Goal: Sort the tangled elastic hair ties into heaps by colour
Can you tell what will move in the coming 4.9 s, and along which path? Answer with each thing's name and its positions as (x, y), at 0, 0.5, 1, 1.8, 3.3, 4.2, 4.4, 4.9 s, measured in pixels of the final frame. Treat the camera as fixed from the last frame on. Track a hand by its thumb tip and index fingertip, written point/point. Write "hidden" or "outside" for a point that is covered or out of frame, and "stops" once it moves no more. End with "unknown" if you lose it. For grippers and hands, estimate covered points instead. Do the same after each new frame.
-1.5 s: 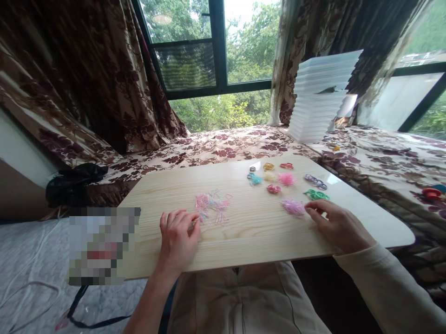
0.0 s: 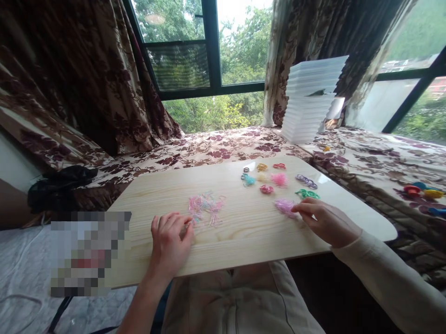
right hand: (300, 209)/(290, 211) (294, 204)/(289, 208) (290, 204)/(291, 210) (289, 209)/(288, 213) (289, 216)/(279, 213) (292, 222)/(290, 227) (295, 218)/(293, 224) (296, 212)/(295, 217)

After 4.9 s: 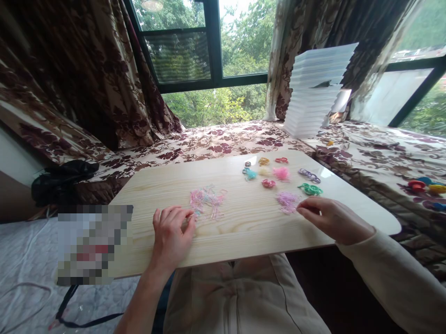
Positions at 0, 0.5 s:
right hand: (298, 206)/(297, 211) (290, 209)/(289, 214)

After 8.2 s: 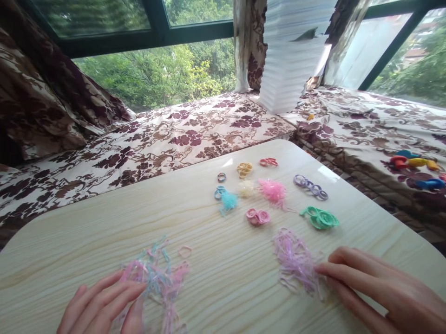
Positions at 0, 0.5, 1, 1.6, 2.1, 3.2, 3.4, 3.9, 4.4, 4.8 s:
thin lilac elastic hair tie: hidden hidden hidden hidden hidden hidden hidden outside outside (267, 320)
right hand: (334, 281)/(313, 266) (306, 250)/(290, 247) unknown

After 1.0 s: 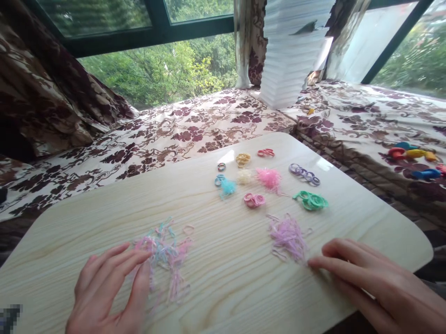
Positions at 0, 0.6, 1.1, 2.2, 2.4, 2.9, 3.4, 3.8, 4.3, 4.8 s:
thin lilac elastic hair tie: hidden hidden hidden hidden hidden (164, 307) (169, 311) (258, 278) hidden hidden
left hand: (145, 269)/(147, 259) (124, 301)/(135, 297) (140, 309)/(149, 301) (165, 316)/(168, 303) (164, 314)/(174, 308) (152, 315)/(161, 323) (150, 327)/(163, 331) (137, 320)/(152, 314) (142, 315)/(154, 304) (126, 311)/(138, 305)

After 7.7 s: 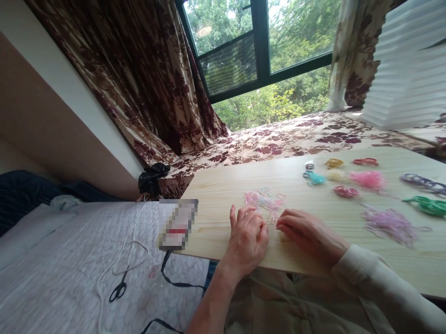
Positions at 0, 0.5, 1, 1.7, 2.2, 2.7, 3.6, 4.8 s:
thin pale pink elastic hair tie: (273, 225) (276, 223) (281, 220) (357, 216) (415, 197) (405, 184) hidden hidden
left hand: (263, 225)/(268, 230) (252, 219)/(258, 224) (242, 214)/(248, 218) (244, 219)/(247, 221) (246, 220)/(246, 221) (245, 220)/(245, 221) (240, 219)/(247, 218) (241, 216)/(249, 216)
right hand: (278, 223)/(279, 232) (280, 221)/(279, 229) (283, 217)/(282, 224) (363, 214)/(355, 220) (420, 195)/(412, 201) (406, 179)/(405, 189) (303, 225)/(299, 228) (304, 224)/(300, 228)

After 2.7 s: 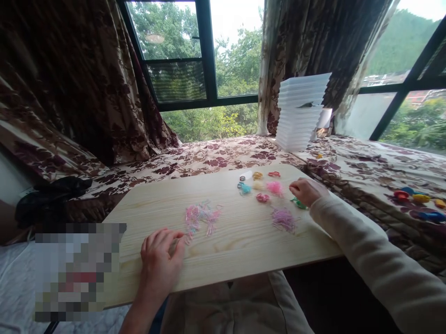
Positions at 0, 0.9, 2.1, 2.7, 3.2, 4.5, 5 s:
left hand: (181, 237)/(183, 238) (176, 237)/(184, 234) (178, 234)/(186, 231) (184, 231)/(187, 231) (184, 229)/(187, 232) (200, 229)/(206, 225) (202, 230)/(208, 226)
right hand: (289, 185)/(290, 192) (231, 231)/(229, 234) (231, 229)/(230, 234) (231, 230)/(230, 234) (231, 230)/(230, 235) (218, 225)/(214, 224) (214, 230)/(212, 228)

